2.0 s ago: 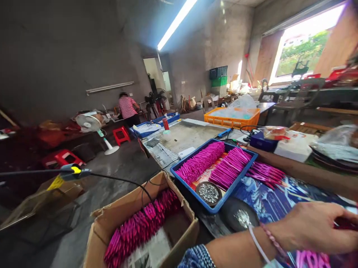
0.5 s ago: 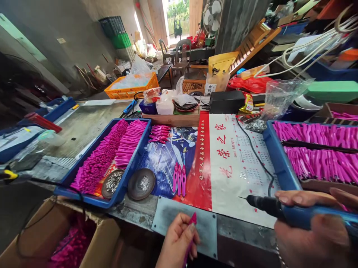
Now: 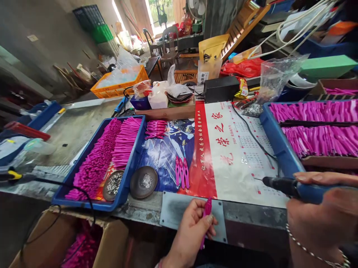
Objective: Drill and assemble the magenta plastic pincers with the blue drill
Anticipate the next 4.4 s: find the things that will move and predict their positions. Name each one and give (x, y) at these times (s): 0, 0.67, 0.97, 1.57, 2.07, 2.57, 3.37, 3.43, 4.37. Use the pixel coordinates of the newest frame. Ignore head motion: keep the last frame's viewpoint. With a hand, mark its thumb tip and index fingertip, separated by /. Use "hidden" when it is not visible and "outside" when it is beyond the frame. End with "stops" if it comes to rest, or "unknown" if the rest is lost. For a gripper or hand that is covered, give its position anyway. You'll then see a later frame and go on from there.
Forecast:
blue electric drill: hidden (357, 184) (331, 168) (337, 176) outside (253, 167) (279, 197) stops
magenta plastic pincers: (206, 220) (201, 223) (201, 216) (207, 217) (233, 219) (218, 220) (218, 259) (222, 261) (241, 267)
left hand: (215, 211)/(211, 209) (208, 212)/(205, 212) (209, 204)/(206, 207) (212, 200)/(212, 207) (234, 199)/(242, 203) (219, 201)/(223, 210) (213, 242)/(217, 241) (215, 239)/(221, 244) (229, 238)/(239, 246)

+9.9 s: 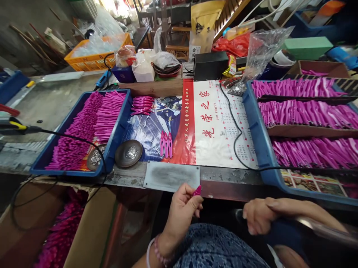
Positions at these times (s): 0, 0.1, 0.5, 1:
blue electric drill: hidden hidden (282, 222) (243, 197)
magenta plastic pincers: (196, 194) (196, 199) (214, 212) (213, 210)
left hand: (203, 194)/(196, 198) (202, 199)/(198, 204) (220, 211)/(215, 212) (218, 199)/(215, 204)

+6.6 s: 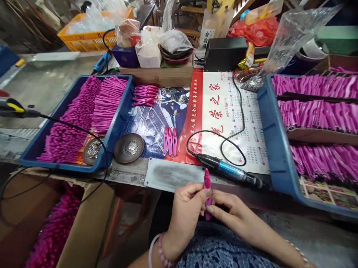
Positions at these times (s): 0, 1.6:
magenta plastic pincers: (208, 193) (205, 214)
left hand: (210, 188)/(211, 199) (209, 204)/(206, 221)
right hand: (210, 206)/(210, 218) (205, 231)/(219, 236)

